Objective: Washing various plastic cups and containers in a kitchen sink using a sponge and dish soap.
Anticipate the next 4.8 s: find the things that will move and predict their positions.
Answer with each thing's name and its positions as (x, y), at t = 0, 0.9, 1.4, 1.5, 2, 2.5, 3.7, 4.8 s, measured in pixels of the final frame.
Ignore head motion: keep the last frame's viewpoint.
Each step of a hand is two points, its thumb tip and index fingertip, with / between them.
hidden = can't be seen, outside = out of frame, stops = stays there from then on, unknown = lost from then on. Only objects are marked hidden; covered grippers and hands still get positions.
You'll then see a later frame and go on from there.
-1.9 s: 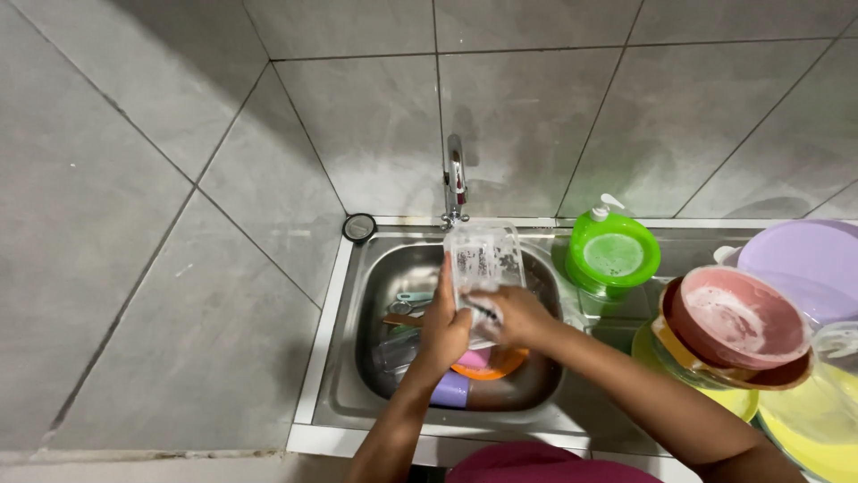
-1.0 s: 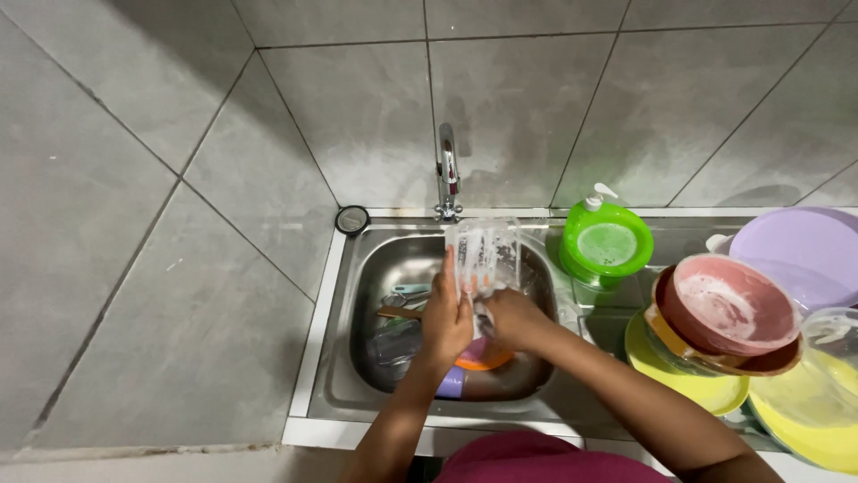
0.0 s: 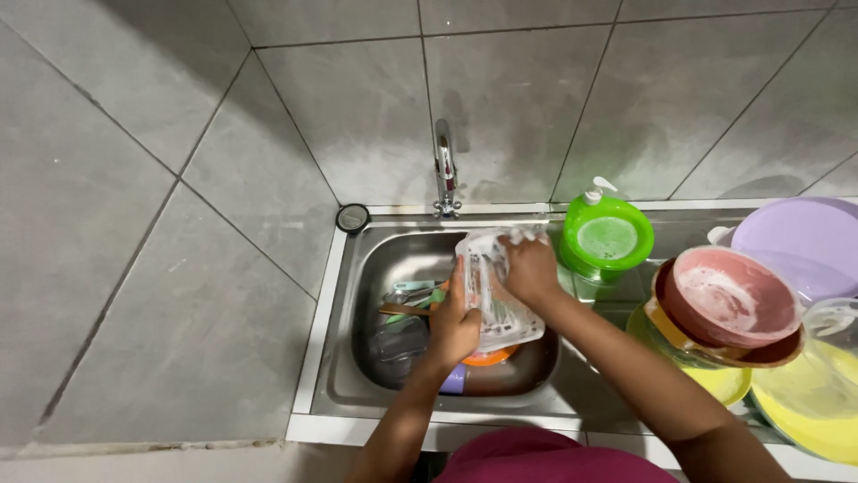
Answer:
clear rectangular plastic container: (499, 293) (487, 272) (541, 292) (551, 296) (560, 310) (552, 289) (804, 254) (759, 259)
yellow dish sponge: (516, 241) (492, 311) (517, 284) (527, 271) (583, 262) (555, 328) outside (630, 273)
left hand: (471, 310)/(458, 256) (465, 281)/(443, 246) (508, 314)/(496, 255) (516, 318)/(505, 260) (522, 325)/(514, 276) (515, 306)/(504, 259) (738, 253)/(733, 213) (501, 293)/(491, 272)
right hand: (503, 262)/(499, 240) (501, 324)/(492, 307) (505, 300)/(507, 273) (519, 282)/(519, 262) (567, 280)/(566, 254) (549, 343)/(537, 319) outside (635, 285)/(633, 266)

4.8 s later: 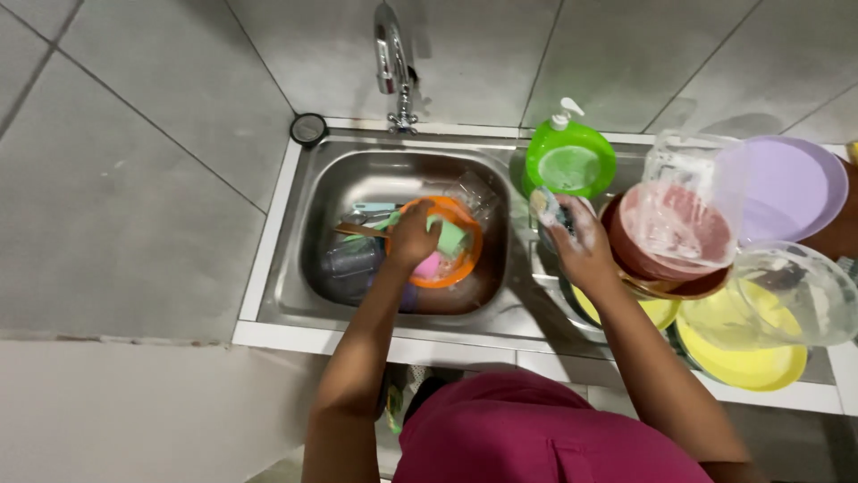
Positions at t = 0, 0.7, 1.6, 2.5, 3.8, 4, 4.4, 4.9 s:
yellow dish sponge: (548, 209) (537, 166) (576, 155) (444, 167) (451, 179) (425, 199) (460, 182) (441, 203)
light green plastic cup: (449, 237) (450, 240) (412, 213) (439, 220) (428, 209) (417, 204) (442, 224) (418, 195)
left hand: (437, 223)/(430, 202) (432, 254)/(451, 224) (403, 190)/(423, 209) (423, 198)/(450, 212) (414, 196)/(437, 198) (402, 191)/(428, 189) (441, 219)/(454, 214) (397, 186)/(425, 186)
right hand: (551, 222)/(553, 202) (531, 173)/(540, 157) (564, 166)/(586, 150) (440, 183)/(438, 164) (450, 186)/(451, 173) (424, 212)/(427, 173) (449, 189)/(454, 176) (437, 207)/(448, 169)

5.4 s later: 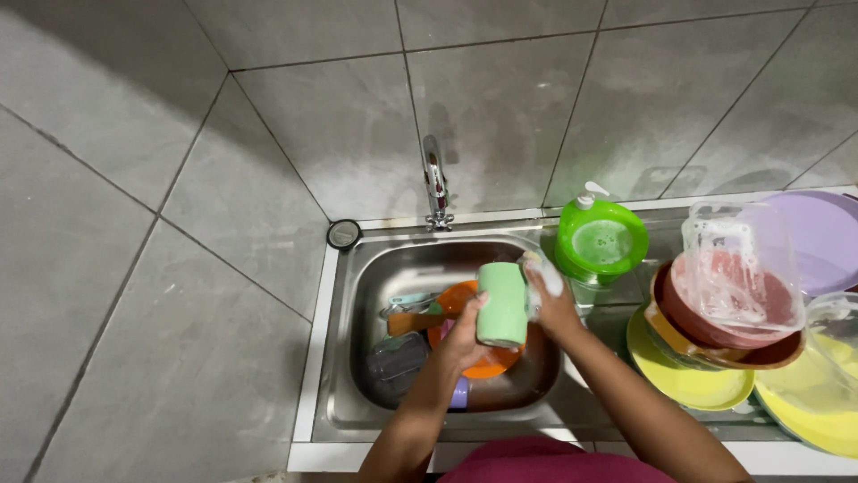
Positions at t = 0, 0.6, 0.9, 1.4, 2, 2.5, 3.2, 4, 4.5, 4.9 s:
yellow dish sponge: (532, 278) (510, 296) (533, 275) (519, 289) (535, 275) (508, 298) (523, 283) (524, 281) (517, 291) (526, 280)
light green plastic cup: (501, 305) (480, 285) (505, 309) (488, 299) (526, 323) (492, 330) (496, 302) (502, 302) (494, 313) (499, 296)
left hand: (483, 291)/(518, 301) (468, 280)/(487, 273) (491, 305)/(519, 303) (480, 293)/(498, 284) (532, 353)/(516, 303) (490, 359)/(498, 313) (498, 327)/(498, 275) (498, 330)/(498, 272) (493, 343)/(491, 280) (488, 322)/(495, 265)
right hand: (523, 298)/(525, 265) (505, 300)/(508, 263) (528, 274)/(522, 263) (513, 294)/(508, 260) (531, 257)/(533, 259) (509, 312)/(505, 287) (506, 299)/(506, 277) (498, 294)/(503, 268) (509, 303)/(498, 282) (508, 292)/(506, 277)

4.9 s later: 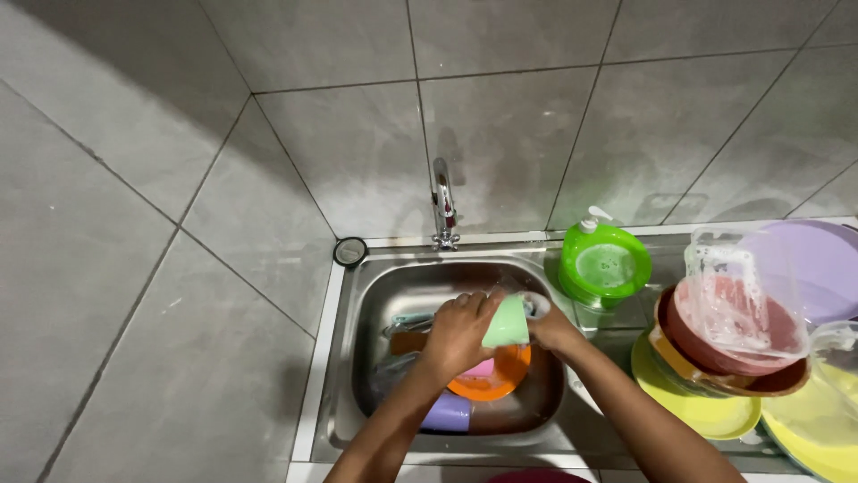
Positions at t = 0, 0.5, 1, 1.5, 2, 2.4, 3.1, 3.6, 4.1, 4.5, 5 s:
yellow dish sponge: (531, 307) (528, 320) (534, 318) (541, 304) (545, 316) (545, 292) (532, 281) (513, 304) (543, 271) (517, 284) (524, 283)
light green plastic cup: (504, 322) (512, 343) (503, 329) (509, 321) (508, 319) (519, 319) (518, 326) (511, 336) (520, 317) (511, 312) (500, 303)
left hand: (493, 348)/(500, 291) (517, 381)/(515, 287) (497, 359)/(507, 281) (512, 314)/(493, 291) (517, 314)/(498, 292) (502, 302)/(492, 280) (499, 308)/(524, 310) (534, 352)/(520, 310) (513, 323)/(534, 320) (538, 335)/(496, 273) (505, 298)/(502, 289)
right hand: (512, 318)/(510, 304) (512, 335)/(513, 299) (531, 329)/(526, 305) (539, 298)/(542, 272) (537, 307)/(539, 276) (558, 294)/(543, 273) (544, 288)/(530, 269) (506, 311)/(515, 306) (543, 261)/(538, 268) (508, 284)/(520, 269) (525, 280)/(520, 255)

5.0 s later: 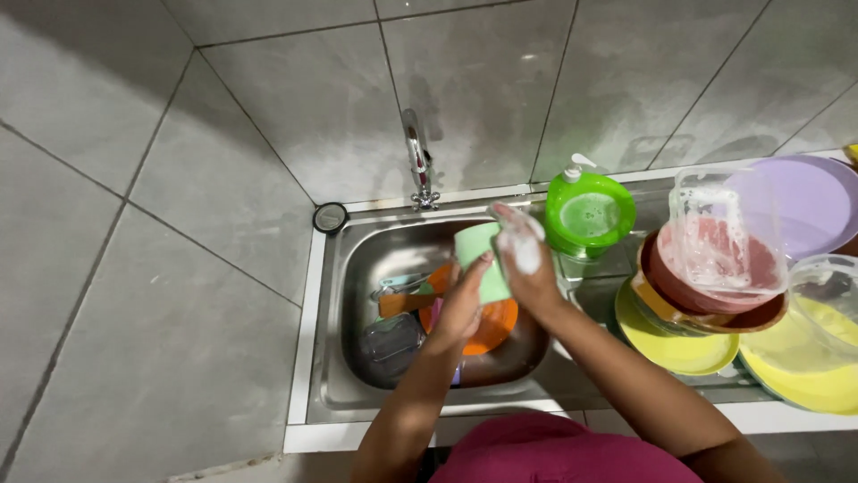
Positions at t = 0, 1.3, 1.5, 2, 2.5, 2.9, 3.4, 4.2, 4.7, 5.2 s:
yellow dish sponge: (504, 241) (602, 287) (689, 273) (707, 265) (576, 256) (493, 228) (453, 229) (444, 231) (443, 231) hidden
light green plastic cup: (483, 263) (530, 258) (582, 269) (603, 292) stops
pink plastic cup: (437, 313) (437, 313) (437, 313) (437, 313) (449, 327) (463, 286) (451, 297) (444, 278) (446, 279) (432, 285)
left hand: (486, 258)/(485, 249) (559, 272)/(532, 250) (608, 292)/(579, 259) (601, 330)/(573, 278) (464, 323)/(464, 313) (479, 295)/(456, 266) (461, 293)/(436, 270) (449, 271)/(428, 255) (450, 269)/(431, 255) (422, 269)/(421, 266)
right hand: (505, 239)/(499, 213) (635, 268)/(603, 264) (728, 261)/(684, 251) (746, 244)/(701, 232) (596, 234)/(575, 224) (500, 226)/(495, 202) (451, 199)/(448, 222) (428, 208)/(449, 225) (422, 205)/(450, 225) (418, 207)/(448, 228)

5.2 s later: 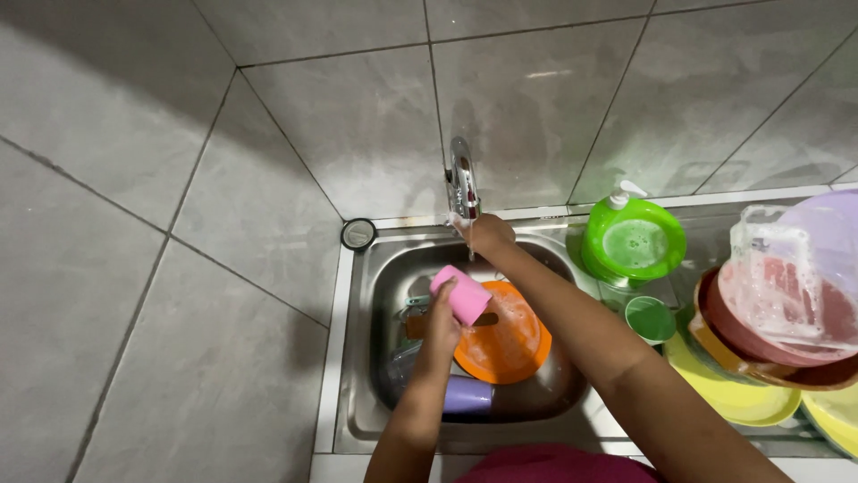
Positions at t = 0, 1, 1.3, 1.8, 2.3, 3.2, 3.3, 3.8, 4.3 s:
yellow dish sponge: hidden hidden hidden (507, 229) (505, 247) (500, 297) (513, 270) (531, 286) (574, 297)
pink plastic cup: (460, 295) (447, 310) (448, 308) (462, 312) (489, 309) (496, 313) (508, 317) (513, 315) (555, 310)
left hand: (453, 280)/(451, 276) (435, 296)/(442, 287) (434, 295)/(437, 289) (449, 310)/(449, 299) (467, 295)/(482, 292) (478, 290)/(495, 285) (487, 293)/(499, 286) (489, 291)/(502, 282) (536, 289)/(541, 283)
right hand: (451, 217)/(479, 238) (464, 217)/(479, 224) (456, 212)/(472, 229) (508, 222)/(507, 214) (616, 223)/(626, 207) (502, 310)/(499, 282) (509, 279)/(509, 260) (533, 298)/(532, 273) (563, 315)/(574, 277)

